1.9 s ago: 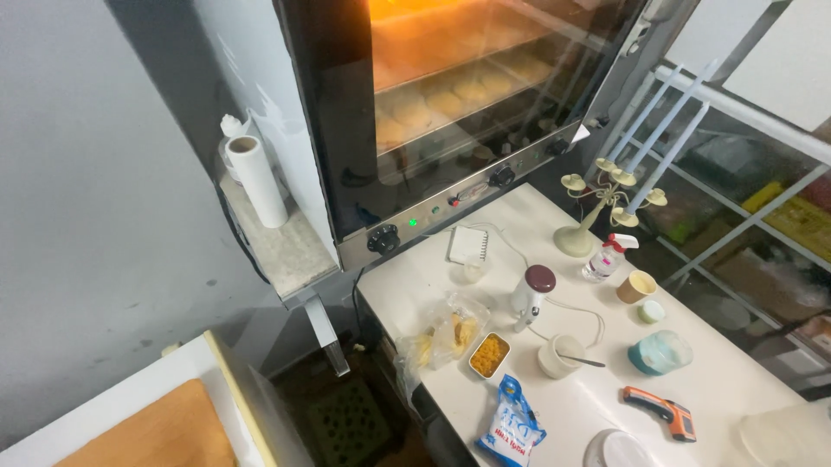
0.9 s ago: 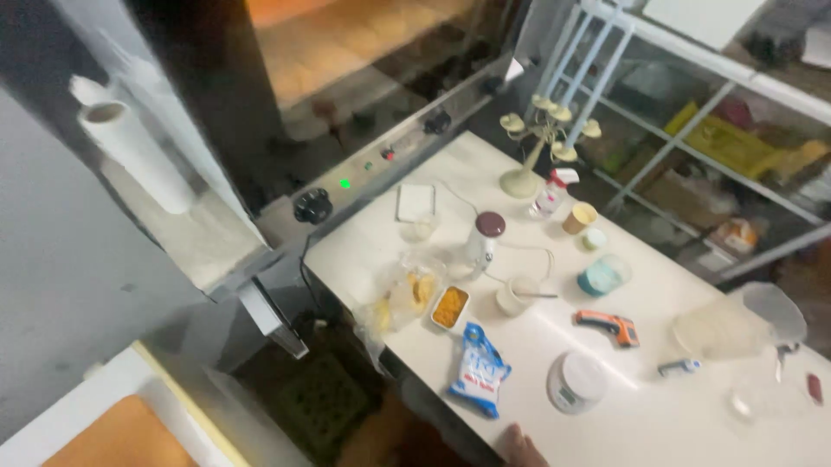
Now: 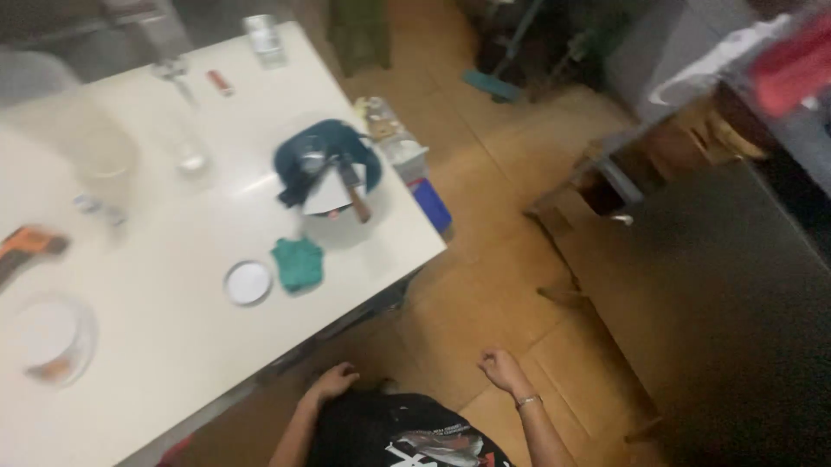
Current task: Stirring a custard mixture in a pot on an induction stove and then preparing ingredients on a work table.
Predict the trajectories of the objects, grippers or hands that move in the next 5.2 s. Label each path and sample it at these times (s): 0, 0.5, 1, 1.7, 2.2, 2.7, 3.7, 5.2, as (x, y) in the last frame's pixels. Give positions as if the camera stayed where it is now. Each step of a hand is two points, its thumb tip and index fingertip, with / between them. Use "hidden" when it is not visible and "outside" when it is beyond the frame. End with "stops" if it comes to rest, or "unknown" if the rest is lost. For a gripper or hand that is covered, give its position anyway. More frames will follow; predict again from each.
saucepan with wooden handle and yellow mixture: hidden hidden hidden (811, 85) (811, 85) (810, 86) (776, 111) (779, 108)
pale blue spatula: hidden hidden hidden (828, 12) outside outside outside outside
left hand: (364, 372)/(358, 364) (499, 226)/(492, 221) (502, 114)/(497, 121) (561, 14)/(554, 24) outside (800, 31)/(802, 37) (775, 63)/(765, 68) (780, 61)/(769, 65)
right hand: (478, 360)/(481, 360) (543, 259)/(541, 260) (559, 144)/(558, 149) (667, 23)/(666, 24) (809, 42)/(814, 52) (805, 58)/(806, 65) (828, 42)/(824, 48) (828, 39)/(824, 45)

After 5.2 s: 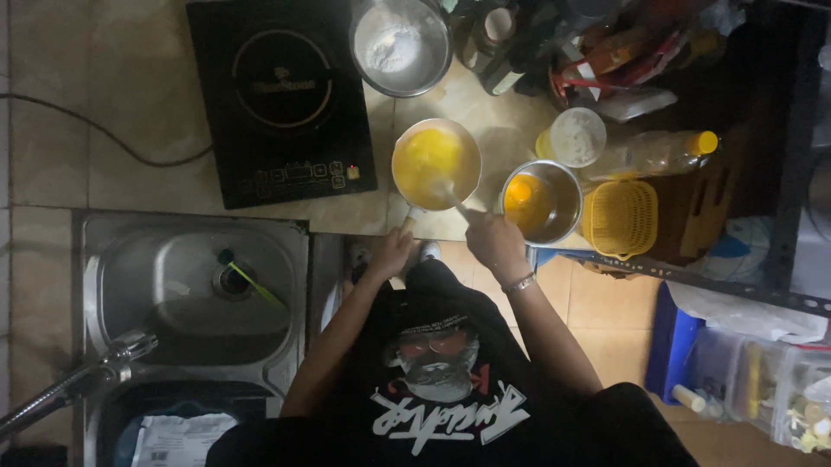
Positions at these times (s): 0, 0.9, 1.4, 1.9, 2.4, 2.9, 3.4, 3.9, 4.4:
saucepan with wooden handle and yellow mixture: (436, 165) (437, 163) (435, 162) (436, 163) (435, 162) (434, 163) (436, 162) (437, 164) (422, 184)
pale blue spatula: (456, 204) (451, 194) (461, 200) (458, 190) (454, 200) (461, 191) (447, 199) (435, 203) (429, 221)
left hand: (412, 233)/(405, 236) (413, 233)/(406, 234) (412, 231)/(406, 236) (412, 232)/(405, 236) (410, 231)/(404, 231) (410, 231)/(402, 228) (411, 230)/(406, 233) (423, 238)/(418, 246) (407, 261)/(402, 263)
right hand: (472, 225)/(468, 218) (471, 224)/(469, 216) (479, 224)/(476, 219) (473, 221)/(471, 216) (475, 223)/(471, 220) (476, 220)/(476, 218) (468, 227)/(461, 214) (440, 238)/(446, 214) (527, 272)/(525, 274)

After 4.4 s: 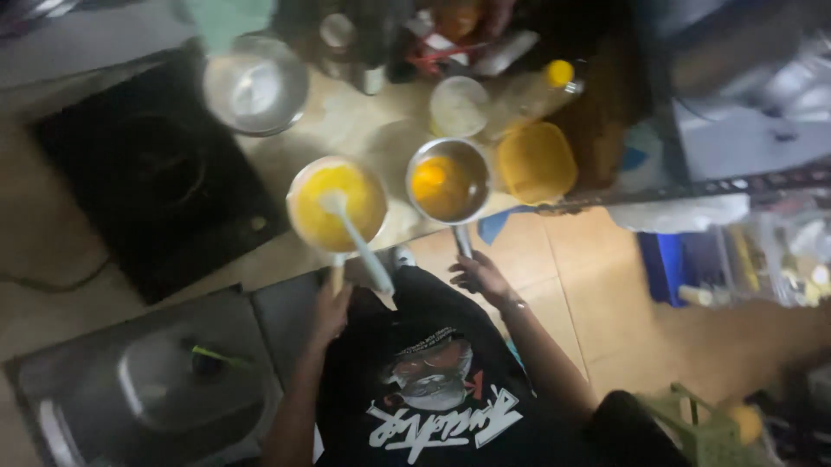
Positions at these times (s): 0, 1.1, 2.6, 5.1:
saucepan with wooden handle and yellow mixture: (338, 205) (619, 266) outside hidden
pale blue spatula: (356, 239) (605, 299) outside hidden
steel pot with egg yolks: (448, 180) (721, 353) outside hidden
left hand: (347, 285)/(346, 288) (562, 310)/(549, 307) outside outside
right hand: (461, 253)/(463, 254) (660, 401)/(655, 404) outside outside

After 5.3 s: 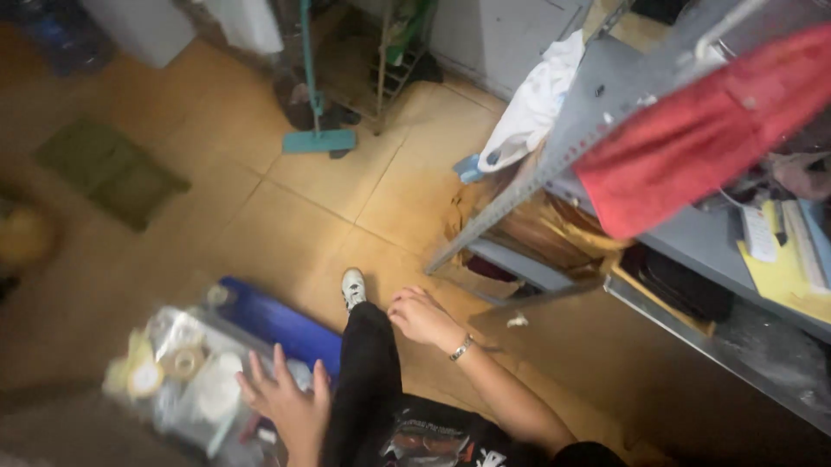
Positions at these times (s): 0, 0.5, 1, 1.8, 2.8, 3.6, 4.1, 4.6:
steel bowl of flour: hidden (699, 26) (699, 26) (698, 20) (450, 81) (473, 317) hidden hidden
left hand: (318, 366)/(276, 349) (305, 83)/(276, 53) outside outside/(688, 1) (485, 33)/(470, 52) (494, 271)/(480, 292) unknown
right hand: (395, 318)/(394, 315) (417, 152)/(420, 153) (464, 66)/(463, 69) (385, 97)/(378, 106) (335, 105)/(327, 108) (341, 274)/(338, 275) outside outside

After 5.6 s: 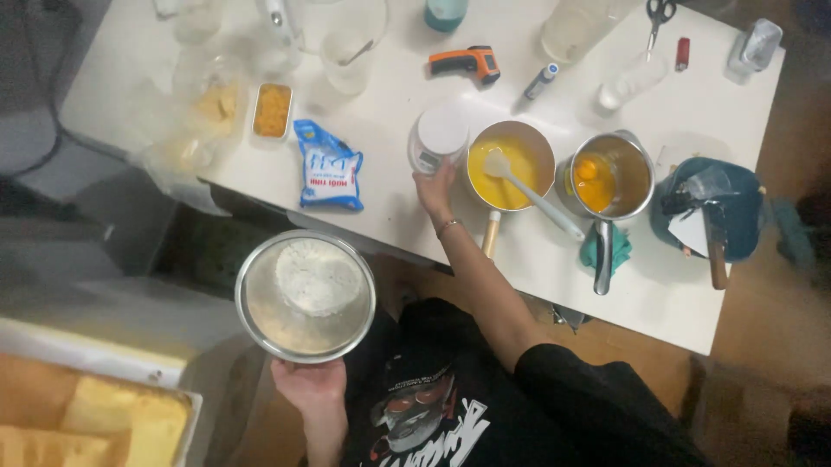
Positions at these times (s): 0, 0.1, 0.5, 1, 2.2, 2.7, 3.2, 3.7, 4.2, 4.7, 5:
pale blue spatula: (530, 193) (530, 193) (530, 193) (530, 193) (536, 198) (535, 195) (524, 197) (542, 204) (526, 196) (532, 210) (518, 209)
steel bowl of flour: (305, 296) (292, 257) (295, 154) (341, 136) (403, 189) stops
white kitchen scale: (439, 137) (432, 120) (414, 100) stops
blue and white salt bag: (327, 169) (327, 169) (327, 169) (327, 169) (327, 169) (327, 169) (327, 147) (300, 134) (289, 129) (283, 135) (283, 135)
left hand: (276, 347)/(288, 317) (261, 313)/(275, 287) (242, 195)/(269, 180) (287, 174)/(312, 163) (341, 202)/(362, 203) (316, 203)/(328, 205) (340, 180)/(296, 140) (309, 165)/(274, 115) (305, 160)/(267, 113) (318, 184)/(298, 157) (330, 194)/(315, 170)
right hand: (413, 171)/(449, 153) (407, 158)/(439, 137) (448, 192)/(455, 185) (493, 234)/(509, 233) (565, 205)/(565, 208) (563, 207)/(562, 209) (558, 204)/(558, 206) (571, 209)/(570, 214) (556, 212)/(553, 214) (559, 224)/(556, 223) (549, 218)/(545, 218)

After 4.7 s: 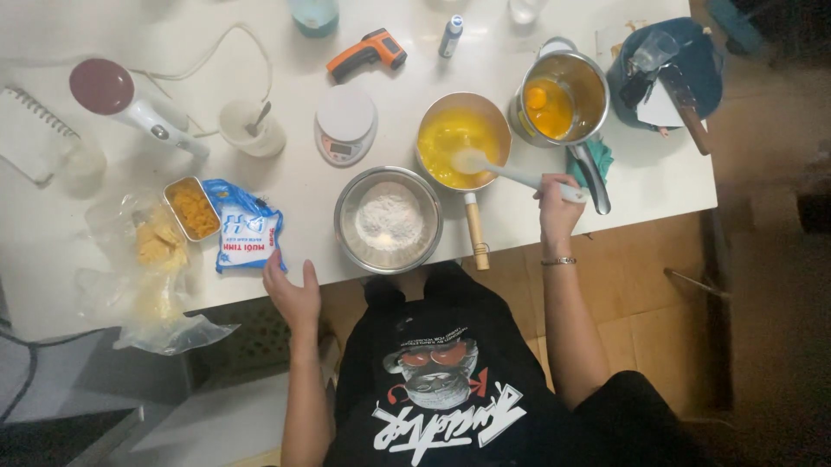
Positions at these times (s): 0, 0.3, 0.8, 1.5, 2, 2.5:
pale blue spatula: (513, 174) (500, 180) (511, 166) (491, 168) stops
steel bowl of flour: (388, 219) (388, 219) (388, 219) (380, 207) (373, 206) (369, 204)
dark teal basket of utensils: (666, 75) (666, 75) (666, 75) (666, 75) (675, 72) (682, 39)
left hand: (308, 262)/(275, 250) (325, 267)/(299, 253) (331, 273)/(312, 260) (360, 254)/(363, 248) (359, 255)/(360, 251) (385, 258)/(389, 255)
right hand: (546, 179)/(542, 178) (534, 179)/(529, 180) (542, 176)/(539, 174) (569, 245)/(557, 237) (660, 128)/(655, 123) (606, 150)/(615, 137)

